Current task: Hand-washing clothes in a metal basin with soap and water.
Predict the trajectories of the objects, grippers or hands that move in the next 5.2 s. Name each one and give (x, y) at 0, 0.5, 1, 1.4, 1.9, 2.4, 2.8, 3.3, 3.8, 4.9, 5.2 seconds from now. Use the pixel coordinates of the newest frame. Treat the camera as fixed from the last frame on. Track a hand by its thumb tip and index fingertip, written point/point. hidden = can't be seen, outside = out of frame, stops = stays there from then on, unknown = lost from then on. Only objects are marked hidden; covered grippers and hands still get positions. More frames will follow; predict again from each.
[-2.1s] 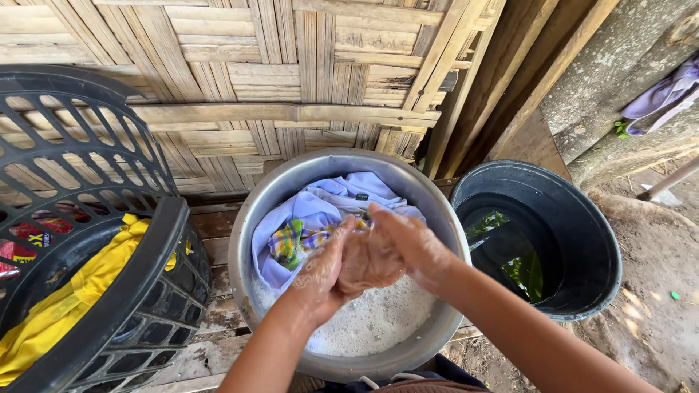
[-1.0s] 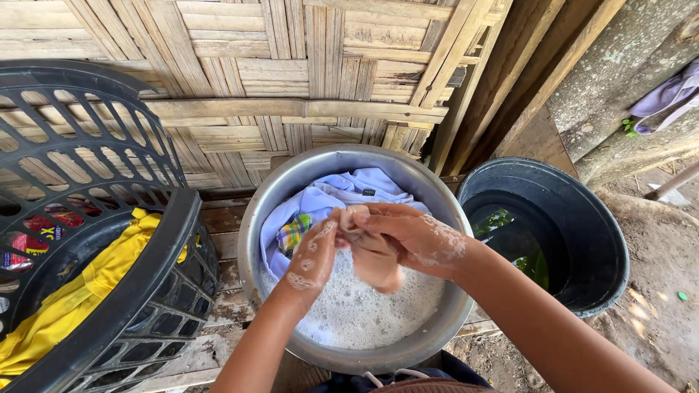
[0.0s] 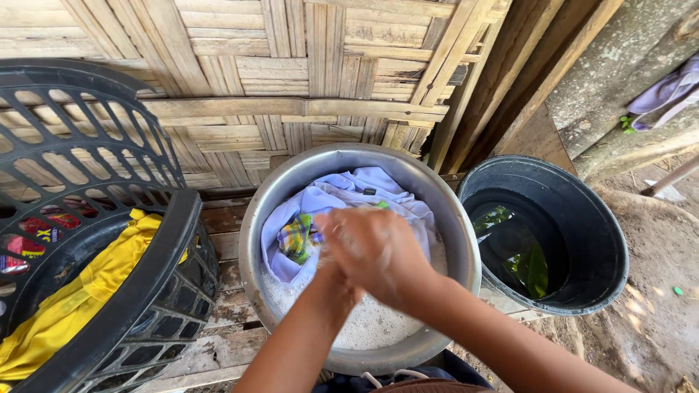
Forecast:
small beige cloth: (354, 290) (369, 266) (375, 250) (365, 246) (374, 254) (349, 216) (347, 282) (351, 251) (355, 223) (380, 220) (389, 219)
left hand: (353, 210)/(371, 228) (350, 190)/(366, 204) (356, 196)/(373, 212) (349, 182)/(368, 200) (355, 211)/(369, 236) (280, 203)/(292, 209) (347, 221)/(371, 245) (321, 204)/(350, 211) (321, 208)/(319, 221) (401, 177)/(415, 194) (394, 179)/(405, 191)
right hand: (331, 220)/(345, 230) (347, 203)/(361, 218) (366, 192)/(370, 215) (360, 184)/(363, 209) (363, 195)/(355, 216) (382, 194)/(354, 196) (329, 237)/(338, 233) (303, 227)/(330, 239) (384, 191)/(377, 208) (319, 200)/(327, 161) (390, 143)/(396, 152)

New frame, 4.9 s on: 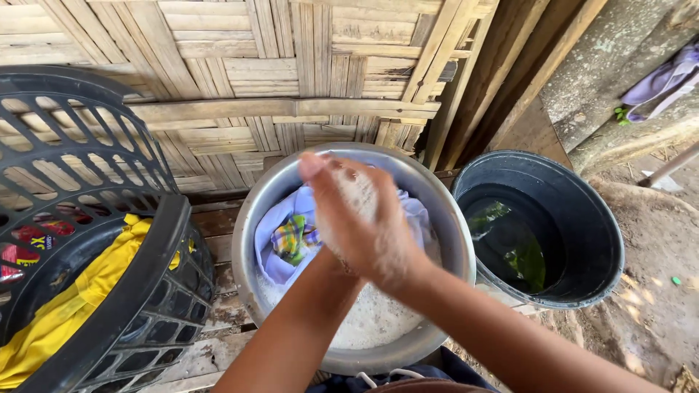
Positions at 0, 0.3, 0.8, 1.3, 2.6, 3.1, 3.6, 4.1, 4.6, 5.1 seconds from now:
small beige cloth: (374, 224) (383, 224) (341, 228) (332, 229) (400, 204) (367, 199) (345, 222) (385, 239) (380, 192) (398, 212)
left hand: (394, 181)/(408, 198) (387, 182)/(399, 194) (315, 181)/(334, 214) (324, 209)/(318, 221) (399, 207)/(401, 219) (393, 219)/(387, 208) (298, 188)/(302, 200) (382, 161)/(404, 161) (381, 156)/(415, 142) (388, 183)/(404, 207)
right hand: (311, 207)/(317, 167) (380, 147)/(388, 155) (361, 207)/(351, 213) (331, 209)/(356, 233) (406, 121)/(405, 160) (383, 159)/(352, 196) (372, 192)/(363, 214) (348, 137)/(372, 133) (384, 116)/(395, 138) (397, 136)/(400, 158)

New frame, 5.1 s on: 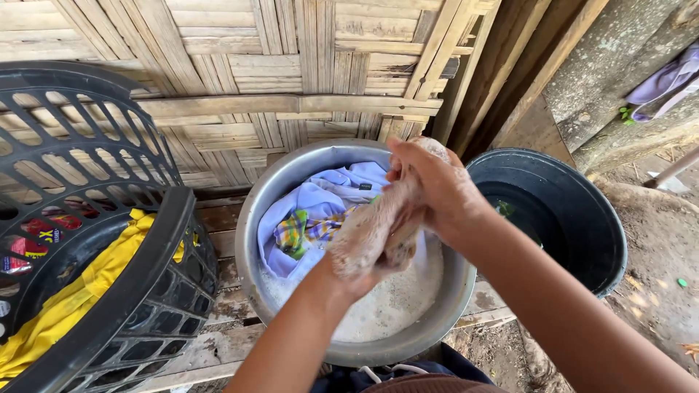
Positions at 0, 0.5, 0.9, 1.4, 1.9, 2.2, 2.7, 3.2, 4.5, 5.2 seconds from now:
small beige cloth: (402, 207) (373, 204) (381, 237) (386, 227) (391, 218) (385, 225) (371, 238) (358, 232) (368, 168) (366, 317)
left hand: (392, 179)/(408, 203) (360, 217)/(374, 208) (384, 193)/(382, 211) (377, 173)/(403, 189) (375, 194)/(391, 217) (359, 216)/(374, 244) (324, 228)/(335, 238) (310, 220)/(326, 217) (237, 170)/(268, 159) (355, 289)/(347, 303)
right hand: (402, 133)/(404, 155) (387, 175)/(376, 190) (347, 127)/(372, 132) (307, 214)/(299, 192) (379, 142)/(390, 161) (381, 173)/(396, 188) (410, 193)/(390, 215) (392, 205)/(381, 212) (490, 97)/(406, 111) (362, 301)/(367, 308)

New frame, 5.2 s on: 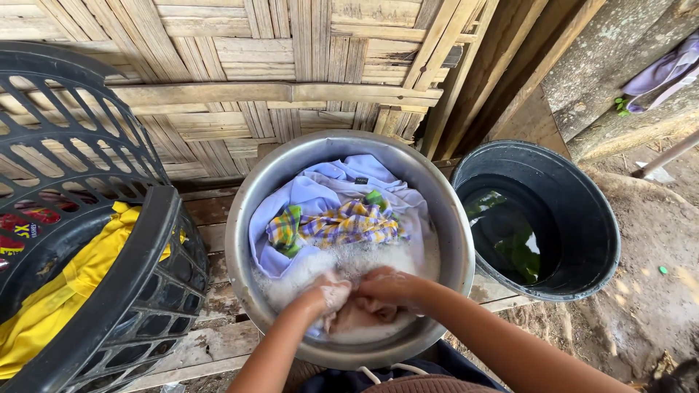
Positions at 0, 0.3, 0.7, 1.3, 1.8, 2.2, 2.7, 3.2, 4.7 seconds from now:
small beige cloth: (360, 312) (361, 307) (354, 313) (351, 315) (369, 298) (348, 314) (361, 259) (364, 303) (367, 253)
left hand: (348, 283)/(340, 298) (345, 280)/(348, 298) (347, 283)/(351, 286) (354, 284)/(350, 299) (354, 315)/(334, 297) (329, 297)/(315, 284) (317, 257)/(325, 257) (344, 295)/(345, 295) (350, 213)/(365, 231)
right hand: (356, 297)/(361, 304) (367, 279)/(369, 287) (378, 307)/(384, 304) (380, 313)/(368, 287) (388, 302)/(380, 272) (390, 260)/(380, 265) (409, 243)/(394, 243) (378, 296)/(379, 287) (380, 214)/(368, 219)

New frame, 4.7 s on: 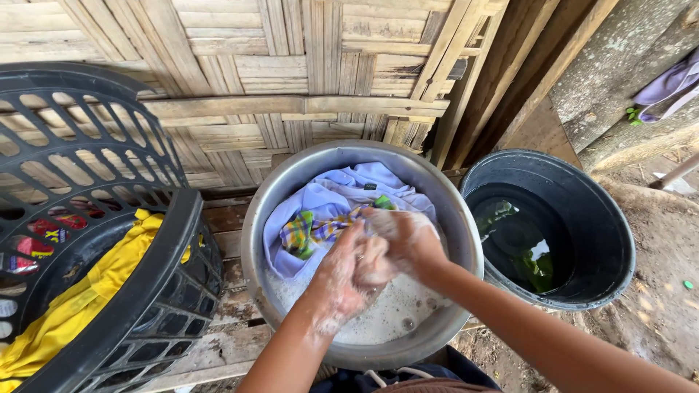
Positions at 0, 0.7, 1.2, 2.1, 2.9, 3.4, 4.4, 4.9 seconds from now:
small beige cloth: (374, 260) (368, 312) (355, 276) (373, 278) (368, 288) (355, 262) (375, 263) hidden
left hand: (357, 220)/(371, 237) (345, 303)/(343, 298) (357, 248)/(372, 257) (357, 262)/(347, 281) (346, 280)/(347, 294) (350, 216)/(366, 217) (353, 249)/(363, 265) (354, 297)/(342, 297)
right hand: (386, 222)/(375, 227) (373, 318)/(371, 316) (325, 282)/(336, 270) (392, 264)/(402, 263) (379, 276)/(382, 267) (320, 240)/(336, 237) (408, 242)/(395, 245) (394, 306)/(399, 294)

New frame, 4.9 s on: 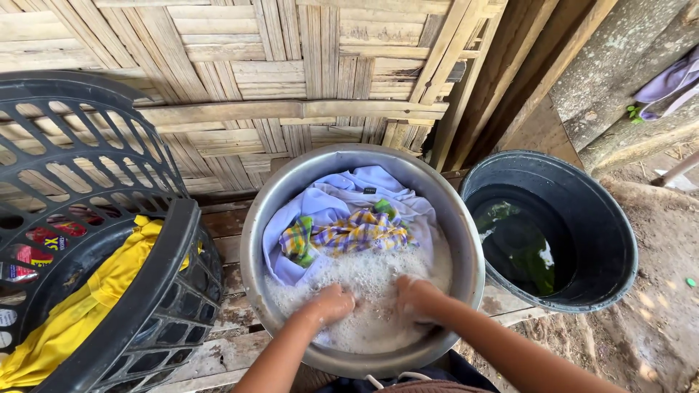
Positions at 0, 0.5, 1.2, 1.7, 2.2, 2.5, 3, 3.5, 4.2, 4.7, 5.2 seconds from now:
small beige cloth: hidden hidden (369, 253) (366, 305) (365, 275) (367, 277) (366, 284) (378, 259) (368, 297) (376, 284) hidden
left hand: (355, 294)/(342, 295) (362, 240)/(375, 247) (360, 226)/(369, 250) (364, 311)/(338, 302) (352, 299)/(322, 277) (327, 268)/(308, 271) (317, 282)/(310, 274) (327, 275)/(312, 274) (336, 286)/(340, 279) (365, 274)/(371, 282) (352, 316)/(347, 305)
right hand: (395, 303)/(400, 292) (330, 259)/(335, 255) (369, 236)/(360, 226) (370, 295)/(371, 293) (381, 253)/(374, 236) (409, 268)/(397, 248) (404, 269)/(401, 267) (446, 237)/(444, 221) (389, 300)/(389, 290) (391, 262)/(377, 275) (384, 307)/(392, 294)

